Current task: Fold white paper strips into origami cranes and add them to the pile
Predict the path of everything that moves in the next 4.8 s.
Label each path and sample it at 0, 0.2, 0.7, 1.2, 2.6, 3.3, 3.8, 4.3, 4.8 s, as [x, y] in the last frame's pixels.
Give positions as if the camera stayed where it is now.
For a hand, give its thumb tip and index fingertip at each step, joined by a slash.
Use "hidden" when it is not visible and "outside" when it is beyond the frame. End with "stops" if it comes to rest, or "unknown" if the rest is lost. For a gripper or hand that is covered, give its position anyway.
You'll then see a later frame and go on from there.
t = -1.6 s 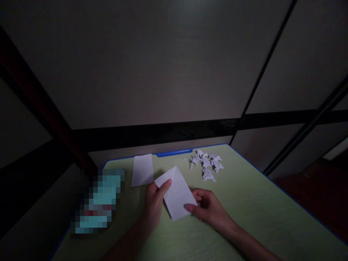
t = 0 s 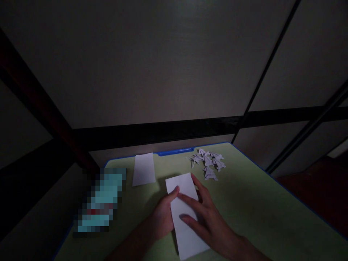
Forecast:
white paper strip: [185, 215] [185, 216] [188, 221] [193, 215] [191, 216] [189, 218] [193, 218] [191, 214] [191, 214]
left hand: [182, 186]/[195, 189] [182, 186]/[195, 189] [185, 190]/[196, 197] [188, 195]/[189, 187] [186, 195]/[193, 190] [189, 200]/[187, 187] [187, 195]/[189, 193] [182, 186]/[188, 190] [182, 186]/[187, 188]
right hand: [187, 217]/[180, 196] [190, 211]/[183, 195] [193, 194]/[195, 196] [200, 187]/[201, 192] [200, 189]/[201, 190] [200, 186]/[197, 192] [201, 186]/[201, 193] stops

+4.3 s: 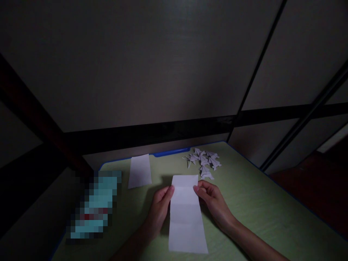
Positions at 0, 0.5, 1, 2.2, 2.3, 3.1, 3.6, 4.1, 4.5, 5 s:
white paper strip: [186, 213] [186, 213] [187, 213] [188, 214] [188, 214] [190, 222] [190, 224] [191, 221] [189, 227] [182, 226]
left hand: [177, 186]/[183, 189] [177, 186]/[183, 187] [176, 186]/[181, 187] [184, 203]/[190, 192] [185, 204]/[188, 189] [189, 203]/[185, 207] [189, 206]/[185, 210] [188, 201]/[183, 206] [188, 198]/[183, 206] [187, 205]/[184, 201]
right hand: [194, 186]/[197, 194] [195, 186]/[196, 193] [194, 186]/[197, 194] [196, 184]/[193, 190] [193, 189]/[193, 190] [195, 185]/[197, 197] [199, 182]/[201, 190] [191, 193]/[191, 199] [189, 196]/[188, 207] [200, 212]/[190, 196]

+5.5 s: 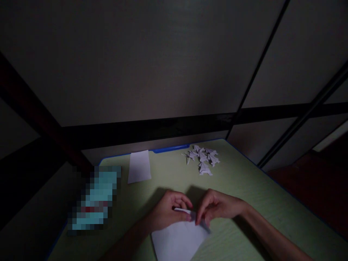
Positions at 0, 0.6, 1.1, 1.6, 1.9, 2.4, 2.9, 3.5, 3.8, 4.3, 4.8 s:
white paper strip: [179, 236] [184, 222] [184, 224] [184, 226] [182, 220] [183, 215] [182, 211] [185, 211] [188, 215] [190, 225] [191, 217]
left hand: [192, 221]/[192, 209] [189, 201]/[185, 192] [188, 205]/[186, 197] [189, 199]/[186, 198] [186, 195]/[183, 197] [185, 192]/[181, 195] [181, 190]/[179, 193] [182, 191]/[179, 193] [184, 196]/[182, 196] [187, 201]/[187, 205] [188, 201]/[187, 200]
right hand: [204, 223]/[196, 226] [191, 195]/[196, 200] [189, 196]/[191, 202] [189, 198]/[192, 204] [187, 197]/[190, 190] [188, 195]/[192, 194] [190, 197]/[190, 200] [189, 197]/[192, 199] [191, 199]/[194, 201] [188, 198]/[190, 199] [190, 189]/[193, 193]

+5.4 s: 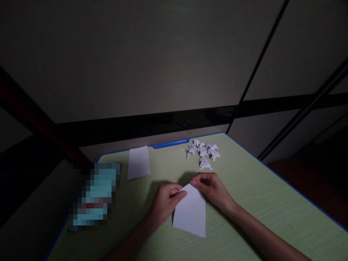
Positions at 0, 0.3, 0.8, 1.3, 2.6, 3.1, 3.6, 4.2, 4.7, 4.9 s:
white paper strip: [190, 210] [190, 210] [190, 209] [188, 202] [194, 231] [196, 232] [192, 226] [194, 183] [184, 176] [185, 184]
left hand: [188, 193]/[187, 196] [187, 190]/[186, 197] [187, 189]/[184, 197] [184, 186]/[180, 194] [189, 196]/[177, 207] [188, 195]/[182, 199] [185, 193]/[178, 201] [188, 191]/[187, 197] [178, 181]/[180, 187] [180, 181]/[182, 182]
right hand: [190, 182]/[194, 188] [191, 181]/[195, 188] [190, 180]/[191, 187] [190, 182]/[194, 189] [188, 204]/[201, 211] [188, 203]/[205, 209] [193, 200]/[203, 211] [197, 177]/[202, 169] [187, 189]/[191, 174] [188, 187]/[187, 181]

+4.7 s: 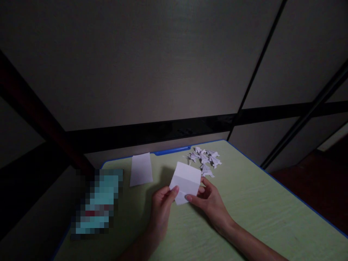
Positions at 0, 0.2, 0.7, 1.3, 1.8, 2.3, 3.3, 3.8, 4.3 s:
white paper strip: [185, 183] [187, 192] [191, 205] [195, 204] [191, 201] [193, 203] [190, 189] stops
left hand: [180, 188]/[181, 195] [182, 188]/[183, 189] [183, 197]/[191, 184] [189, 205]/[193, 184] [184, 192]/[187, 201] [190, 195]/[188, 206] [185, 196]/[186, 201] [183, 195]/[187, 197] [183, 193]/[187, 196]
right hand: [188, 197]/[192, 181] [190, 194]/[189, 188] [191, 189]/[188, 203] [198, 184]/[188, 199] [192, 186]/[190, 195] [195, 185]/[191, 197] [191, 190]/[194, 198] [189, 195]/[192, 195] [190, 192]/[196, 197]

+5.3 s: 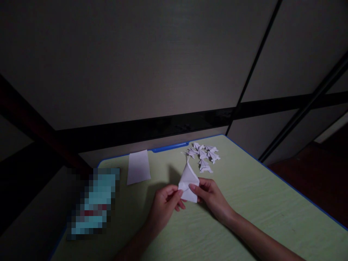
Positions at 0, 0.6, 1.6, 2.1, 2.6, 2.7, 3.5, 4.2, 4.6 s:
white paper strip: [189, 184] [186, 192] [183, 196] [186, 186] [189, 183] [189, 183] [189, 182] [190, 187] [190, 189]
left hand: [184, 191]/[184, 196] [187, 195]/[187, 191] [180, 187]/[176, 196] [185, 189]/[185, 197] [181, 187]/[181, 201] [178, 183]/[182, 197] [181, 187]/[184, 199] [180, 188]/[182, 204] [184, 190]/[183, 205]
right hand: [190, 186]/[190, 195] [188, 192]/[186, 196] [183, 197]/[189, 204] [190, 185]/[191, 196] [192, 181]/[193, 190] [192, 180]/[193, 190] [193, 180]/[192, 191] [190, 185]/[192, 196] [188, 190]/[188, 197]

